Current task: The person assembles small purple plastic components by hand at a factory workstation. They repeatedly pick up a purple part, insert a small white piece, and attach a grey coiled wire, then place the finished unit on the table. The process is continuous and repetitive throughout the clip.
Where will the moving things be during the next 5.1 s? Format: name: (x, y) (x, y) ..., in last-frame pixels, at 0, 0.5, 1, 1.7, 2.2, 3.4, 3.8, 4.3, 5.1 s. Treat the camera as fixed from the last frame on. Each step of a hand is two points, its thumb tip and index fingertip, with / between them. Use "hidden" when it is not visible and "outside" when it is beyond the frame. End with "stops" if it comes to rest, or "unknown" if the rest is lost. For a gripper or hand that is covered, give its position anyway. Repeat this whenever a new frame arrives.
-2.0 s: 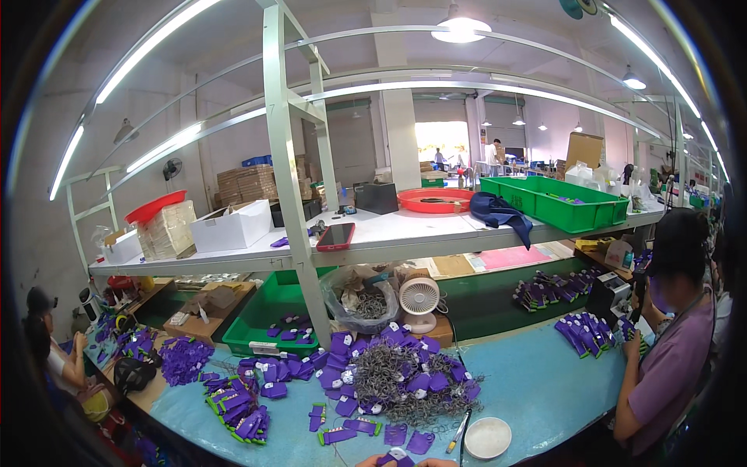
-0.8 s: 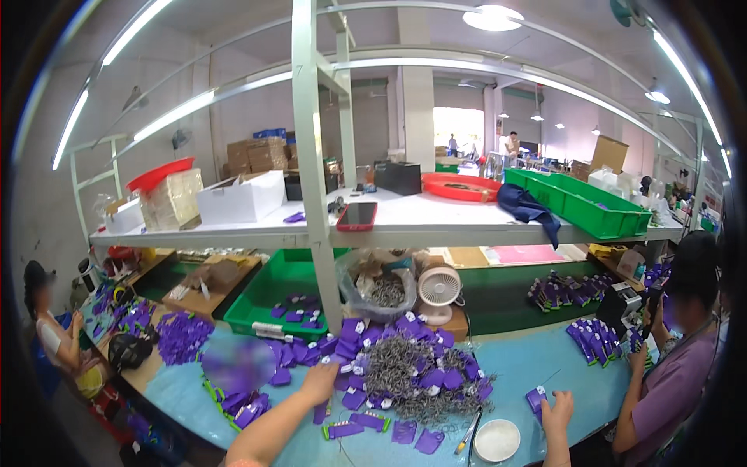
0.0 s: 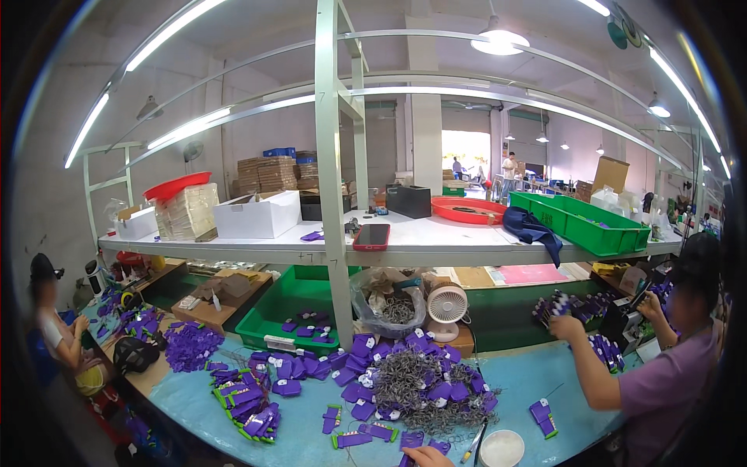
purple wing blade with green tip: (351, 439) (351, 439) (343, 445) (370, 449) (394, 452) (394, 466) outside outside outside
purple plastic housing base: (358, 429) (356, 462) (336, 423) hidden hidden (385, 445) (401, 459) (404, 459) (406, 456)
purple cover with white cap: (394, 425) (433, 456) (441, 449) stops
left hand: outside/(405, 465) (346, 463)/(352, 461) (331, 418)/(329, 425) (376, 463)/(388, 458) (384, 458)/(392, 450) (386, 452)/(390, 441) outside/(408, 455) outside/(409, 458) outside
right hand: (411, 466)/(407, 449) outside/(439, 441) (358, 452)/(355, 446) outside/(382, 459) (398, 462)/(401, 445) (423, 445)/(423, 438) (423, 452)/(425, 447) (423, 453)/(427, 452) (433, 462)/(431, 465)

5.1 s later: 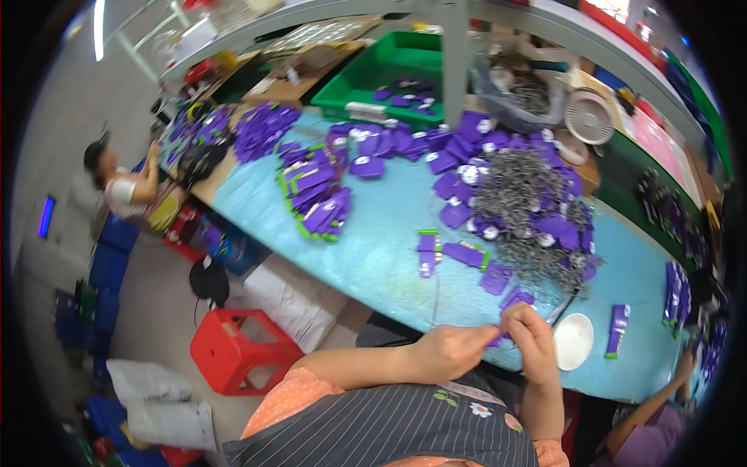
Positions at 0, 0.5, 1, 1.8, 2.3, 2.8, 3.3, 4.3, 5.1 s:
purple wing blade with green tip: (504, 335) (492, 344) (479, 352) (454, 350) (461, 330) (472, 351) (493, 355) (456, 377) (460, 376)
purple plastic housing base: (486, 301) (488, 298) (489, 316) (461, 319) (467, 302) (483, 318) (509, 323) (468, 339) (475, 353)
purple cover with white cap: (518, 300) (518, 300) (518, 300) (518, 300) (518, 300) (518, 300) (518, 300) (525, 323) (481, 347)
grey coiled wire spring: hidden hidden hidden hidden (541, 291) (577, 338) (526, 324) (480, 335) hidden
left hand: (482, 349)/(497, 331) (484, 312)/(491, 297) (493, 327)/(503, 309) (457, 330)/(469, 319) (463, 313)/(473, 302) (482, 333)/(494, 317) (501, 339)/(516, 318) (463, 357)/(475, 340) (476, 371)/(489, 350)
right hand: (511, 325)/(506, 328) (487, 304)/(496, 286) (494, 324)/(499, 310) (547, 312)/(548, 308) (539, 292)/(543, 292) (579, 342)/(584, 341) (534, 337)/(532, 335) (519, 326)/(534, 318) (488, 349)/(490, 333)

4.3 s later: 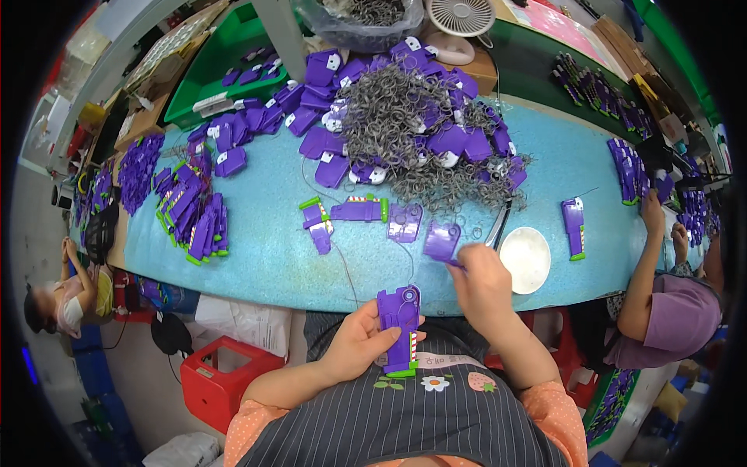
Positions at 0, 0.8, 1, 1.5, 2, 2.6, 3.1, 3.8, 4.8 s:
purple wing blade with green tip: (402, 351) (406, 350) hidden hidden hidden (411, 311) (449, 297) (575, 234) (572, 244)
purple plastic housing base: (398, 306) (411, 320) (412, 292) (432, 300) (403, 292) (389, 288) (448, 280) (577, 220) (569, 216)
purple cover with white cap: (459, 264) (415, 312) (418, 288) (437, 298) (410, 288) (388, 282) (452, 278) (579, 218) (570, 215)
purple plastic housing base: hidden hidden hidden hidden hidden hidden hidden (311, 177) (343, 280)
purple cover with white cap: hidden hidden hidden hidden hidden hidden hidden (311, 174) (428, 272)
left hand: (400, 329)/(407, 303) (421, 338)/(428, 309) (408, 297)/(423, 285) (430, 336)/(451, 310) (413, 303)/(422, 287) (386, 285)/(394, 269) (383, 270)/(373, 232) (318, 200)/(326, 177) (335, 290)/(340, 275)
right hand: (454, 268)/(468, 254) (426, 310)/(421, 290) (423, 296)/(430, 257) (445, 278)/(441, 270) (421, 281)/(428, 276) (426, 316)/(420, 306) (453, 293)/(454, 277) (574, 230)/(592, 223) (419, 302)/(433, 250)

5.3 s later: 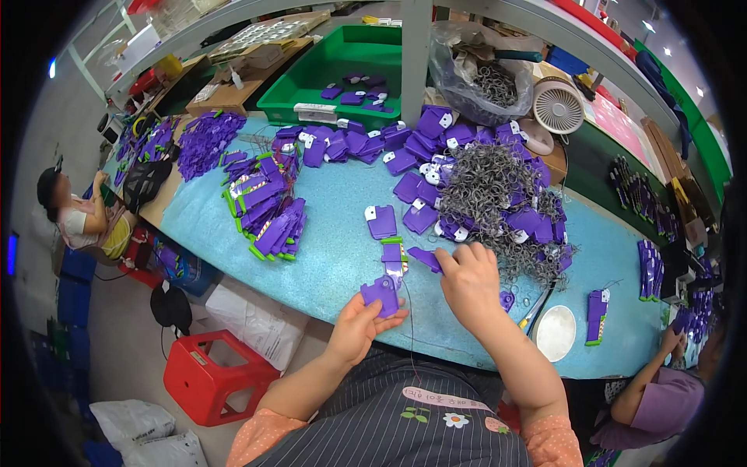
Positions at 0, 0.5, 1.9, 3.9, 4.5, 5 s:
purple wing blade with green tip: (427, 259) (422, 339) (437, 367) (435, 354) (414, 375) (417, 335)
purple plastic housing base: (381, 295) (418, 300) (442, 336) (440, 322) (421, 346) (414, 307)
grey coiled wire spring: hidden hidden hidden hidden (470, 287) (524, 314)
left hand: (380, 298)/(390, 289) (418, 303)/(431, 298) (440, 347)/(451, 333) (441, 334)/(445, 317) (420, 356)/(429, 343) (417, 323)/(425, 308)
right hand: (448, 272)/(443, 254) (430, 359)/(425, 334) (467, 337)/(472, 335) (454, 333)/(452, 320) (468, 294)/(469, 310) (525, 313)/(529, 313)

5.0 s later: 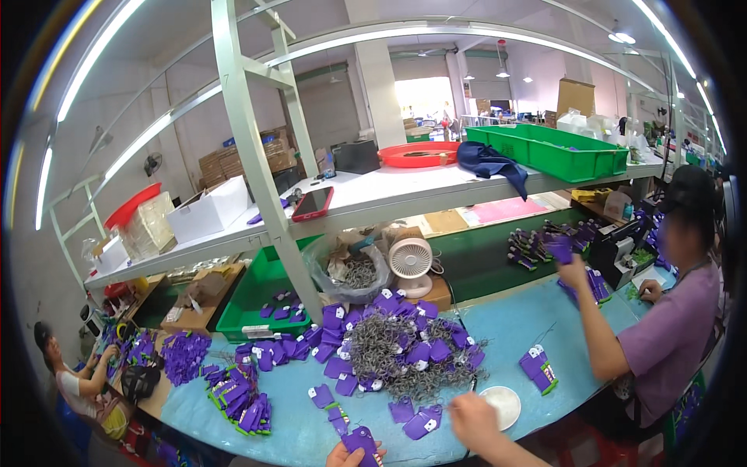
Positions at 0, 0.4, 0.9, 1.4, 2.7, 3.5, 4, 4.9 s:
purple wing blade with green tip: (369, 458) (397, 463) (403, 466) outside outside (409, 462) (407, 460) (402, 456)
purple plastic housing base: (358, 440) (387, 438) (403, 440) outside (400, 466) (405, 451) (402, 460) (383, 441)
purple cover with white cap: (421, 424) (421, 424) (421, 424) (421, 424) (428, 436) (408, 448) (405, 458) (384, 439)
grey coiled wire spring: (450, 412) (493, 405) (414, 435) (443, 466) (405, 458) hidden hidden hidden
left hand: (364, 449)/(368, 439) (391, 447)/(397, 437) (401, 451)/(409, 434) outside outside/(406, 462) (404, 457)/(408, 444) outside/(411, 454) (382, 443)/(386, 438)
right hand: (451, 411)/(454, 409) (501, 408)/(506, 410) (426, 436)/(424, 436) (441, 452)/(445, 451) (430, 440)/(433, 431) (415, 446)/(418, 429) (411, 454)/(415, 453) (416, 463)/(419, 461)

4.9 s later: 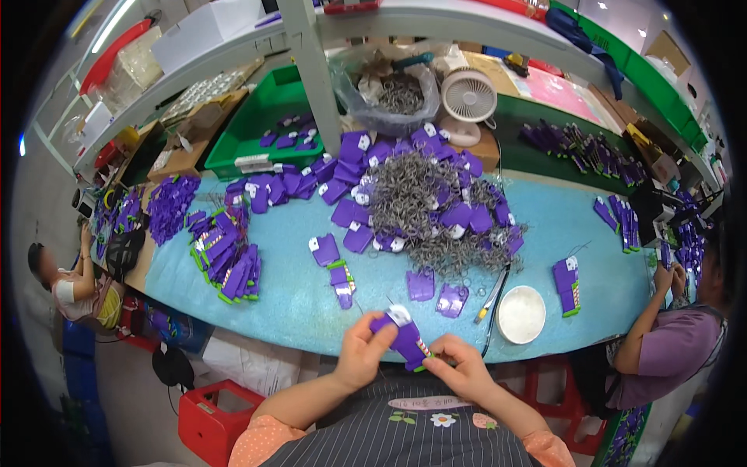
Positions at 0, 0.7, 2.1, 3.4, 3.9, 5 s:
purple wing blade with green tip: (412, 349) (575, 305) (570, 295) stops
purple wing blade with green tip: (342, 284) (342, 284) (342, 284) (388, 340) (414, 341) (411, 365)
purple plastic housing base: (392, 325) (588, 276) (567, 270) stops
purple cover with white cap: (393, 321) (592, 274) (568, 267) stops
purple plastic housing base: (323, 249) (324, 249) (332, 333) (379, 314) hidden (408, 328)
purple cover with white cap: (321, 248) (323, 248) (458, 292) (454, 302) stops
left hand: (393, 330)/(397, 322) (316, 265)/(322, 238) (328, 336)/(338, 324) (372, 317)/(380, 308) (409, 342)/(420, 335) (407, 344)/(418, 322)
right hand: (427, 362)/(429, 358) (587, 293)/(593, 283) (421, 326)/(405, 287) (389, 352)/(385, 355) (402, 298)/(390, 293) (442, 329)/(446, 326)

